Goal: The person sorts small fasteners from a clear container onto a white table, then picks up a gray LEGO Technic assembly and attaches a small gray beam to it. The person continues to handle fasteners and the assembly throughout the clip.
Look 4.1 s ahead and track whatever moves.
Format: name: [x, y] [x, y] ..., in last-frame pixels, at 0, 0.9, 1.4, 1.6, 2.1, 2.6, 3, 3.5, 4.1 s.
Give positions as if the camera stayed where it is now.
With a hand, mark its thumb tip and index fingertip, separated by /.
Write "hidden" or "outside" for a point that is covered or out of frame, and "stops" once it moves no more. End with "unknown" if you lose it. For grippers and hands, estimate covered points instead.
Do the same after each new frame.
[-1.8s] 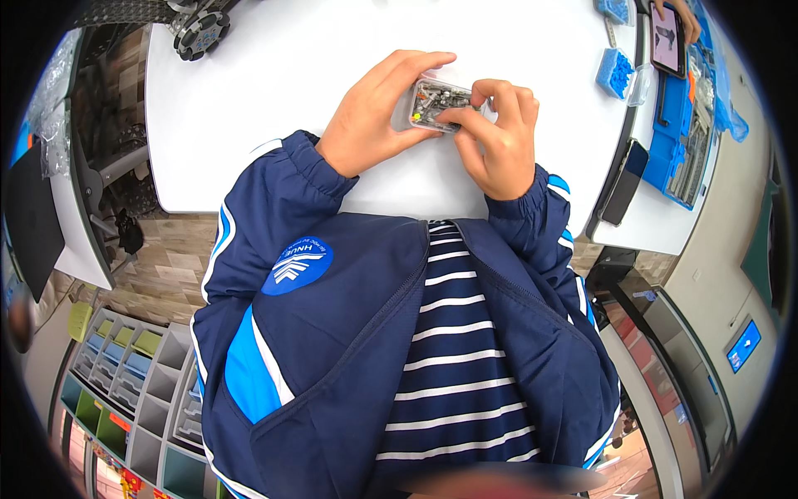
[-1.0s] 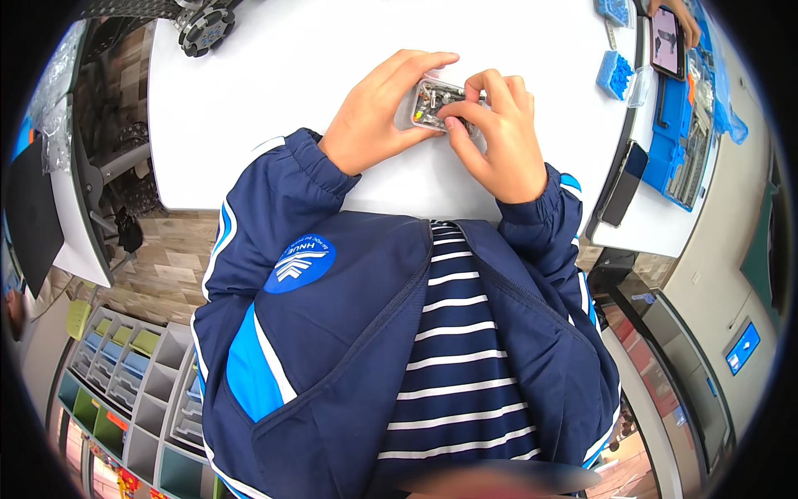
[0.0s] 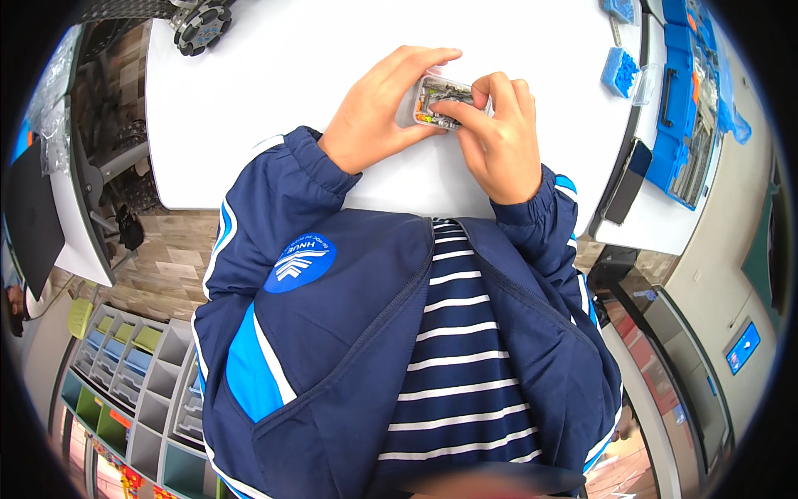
clear plastic fastener container with hinged lid: [444, 101] [450, 106] [443, 135] [438, 139] [440, 148] [463, 141] [471, 148] [473, 151] [472, 155]
left hand: [437, 122]/[461, 56] [440, 128]/[457, 56] [431, 165]/[425, 83] [427, 157]/[430, 114] [408, 131]/[422, 119] [431, 128]/[450, 124] stops
right hand: [464, 127]/[440, 108] [483, 123]/[484, 88] [442, 168]/[460, 91] [444, 157]/[447, 115] [447, 177]/[456, 97] [476, 130]/[464, 89] [497, 152]/[477, 91] [508, 161]/[485, 100] [505, 174]/[475, 117]

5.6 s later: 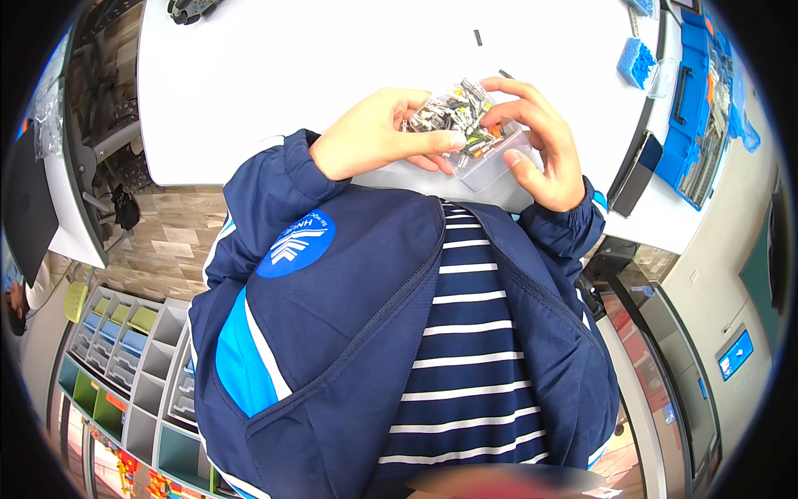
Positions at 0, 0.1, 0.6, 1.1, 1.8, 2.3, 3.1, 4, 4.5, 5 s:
clear plastic fastener container with hinged lid: [476, 136] [476, 138] [480, 131] [481, 134] [499, 128] [510, 100] [481, 79] [478, 40] [486, 55] [480, 52]
left hand: [457, 140]/[465, 121] [458, 144]/[462, 125] [446, 113]/[460, 111] [438, 114]/[461, 112] [451, 91]/[469, 116] [452, 82]/[476, 93] [411, 39]/[462, 72] [390, 32]/[407, 65] [562, 2]/[500, 35] [530, 12]/[510, 35]
right hand: [509, 159]/[487, 123] [507, 158]/[483, 116] [511, 149]/[497, 119] [517, 153]/[500, 125] [543, 142]/[523, 68] [544, 97]/[547, 42] [459, 80]/[492, 29] [541, 54]/[500, 20] [514, 71]/[488, 18] [483, 80]/[489, 12]

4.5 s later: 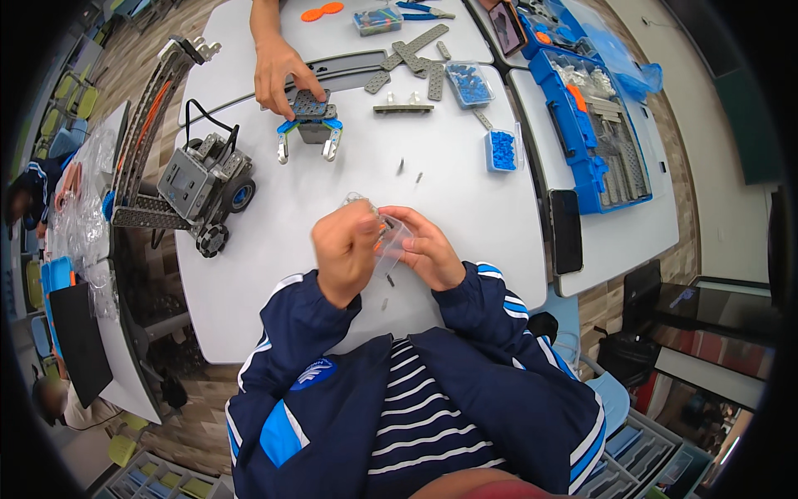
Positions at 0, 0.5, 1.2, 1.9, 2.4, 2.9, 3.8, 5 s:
clear plastic fastener container with hinged lid: [388, 240] [387, 237] [393, 217] [384, 215] stops
left hand: [363, 210]/[366, 237] [377, 208]/[389, 221] [335, 208]/[336, 190] [320, 197]/[316, 191] [276, 241]/[273, 235] [269, 241]/[258, 225] [274, 209]/[267, 211] [373, 271]/[347, 230]
right hand: [404, 242]/[381, 211] [395, 256]/[382, 204] [398, 243]/[406, 198] [434, 119]/[432, 110] [423, 119]/[423, 96] [411, 66]/[415, 75] [361, 32]/[361, 29] [428, 234]/[422, 205]

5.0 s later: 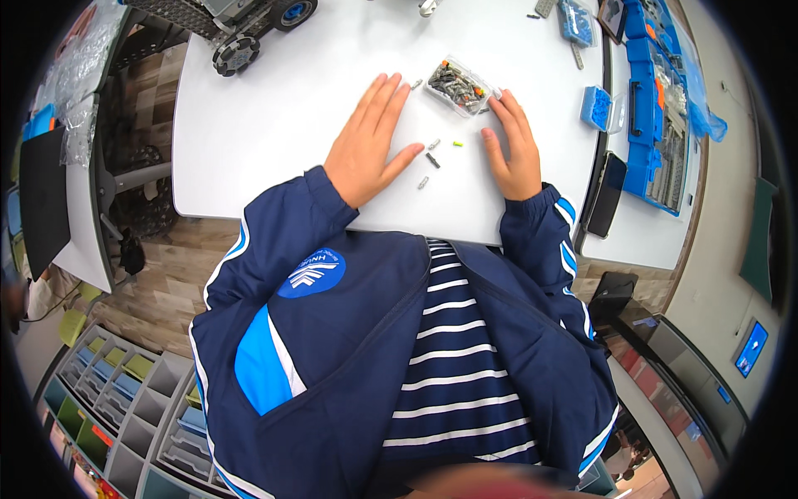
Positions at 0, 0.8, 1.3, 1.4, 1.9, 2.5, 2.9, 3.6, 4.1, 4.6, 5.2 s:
clear plastic fastener container with hinged lid: [458, 87] [451, 106] [432, 111] [429, 111] [437, 112] [437, 116] [435, 119] [434, 110] [379, 89] [381, 79] [325, 84]
left hand: [419, 143]/[409, 87] [449, 137]/[432, 58] [446, 137]/[430, 65] [441, 140]/[428, 68] [446, 148]/[439, 72] [442, 165]/[435, 75] [444, 166]/[434, 77] [440, 160]/[423, 67] [406, 120]/[353, 49] [407, 105]/[359, 49] [352, 103]/[295, 59]
right hand: [487, 131]/[493, 99] [486, 93]/[476, 86] [458, 118]/[442, 90] [465, 104]/[437, 90] [478, 98]/[445, 88] [470, 106]/[454, 86] [466, 114]/[459, 91] [500, 102]/[460, 83] [516, 100]/[512, 81] [454, 106]/[478, 62] [390, 104]/[390, 43]

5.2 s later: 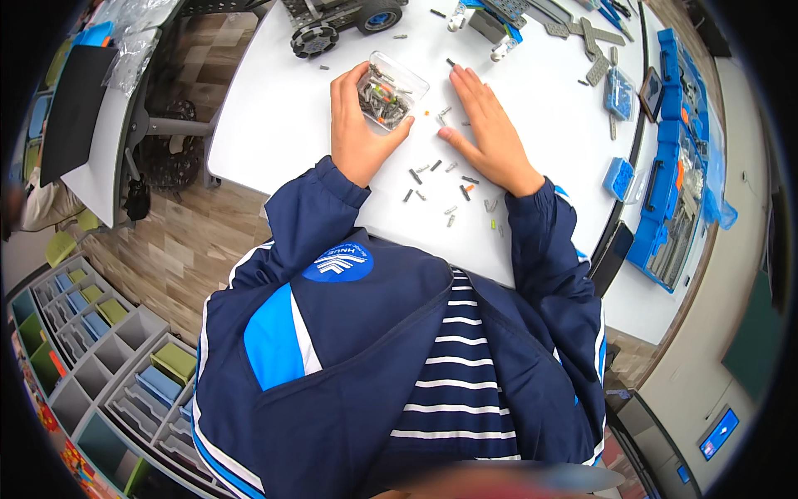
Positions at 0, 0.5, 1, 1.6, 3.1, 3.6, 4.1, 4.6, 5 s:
clear plastic fastener container with hinged lid: [388, 95] [368, 106] [312, 92] [338, 91] [334, 112] stops
bunch of small loose fastener pins: [455, 190] [455, 190] [455, 190] [443, 182] [448, 182] [448, 182] [452, 178] [451, 191] [437, 183]
left hand: [405, 119]/[368, 63] [395, 128]/[353, 82] [341, 106]/[292, 73] [376, 102]/[315, 72] [402, 213]/[401, 165] [411, 236]/[402, 160] [460, 218]/[453, 141] [462, 208]/[452, 147] [419, 172]/[414, 142]
right hand: [439, 131]/[454, 75] [414, 53]/[421, 15] [409, 80]/[394, 48] [445, 187]/[420, 147] [559, 103]/[562, 95] [463, 241]/[515, 178] [442, 183]/[464, 127] [466, 168]/[467, 126] [416, 231]/[447, 158]

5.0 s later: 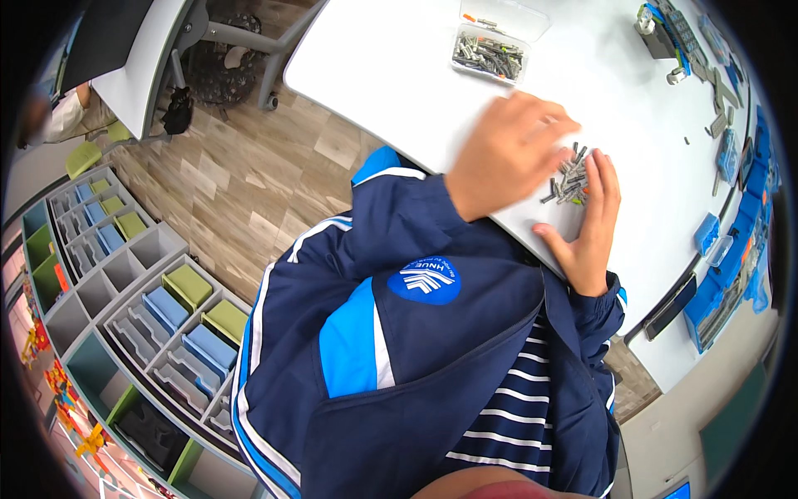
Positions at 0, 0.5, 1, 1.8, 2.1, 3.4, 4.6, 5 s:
bunch of small loose fastener pins: [570, 178] [563, 173] [558, 158] [565, 168] [573, 166] hidden hidden hidden
left hand: [564, 161]/[575, 127] [495, 85]/[487, 44] [479, 89]/[457, 46] [554, 193]/[602, 146] [581, 185]/[594, 169] [600, 168]/[607, 154] [508, 139]/[519, 127] [471, 88]/[434, 27]
right hand: [530, 222]/[590, 157] [531, 175]/[558, 133] [545, 155]/[556, 143] [718, 235]/[721, 234] [728, 272]/[729, 271] [720, 98]/[725, 92] [564, 105]/[575, 106] [555, 97]/[572, 109]

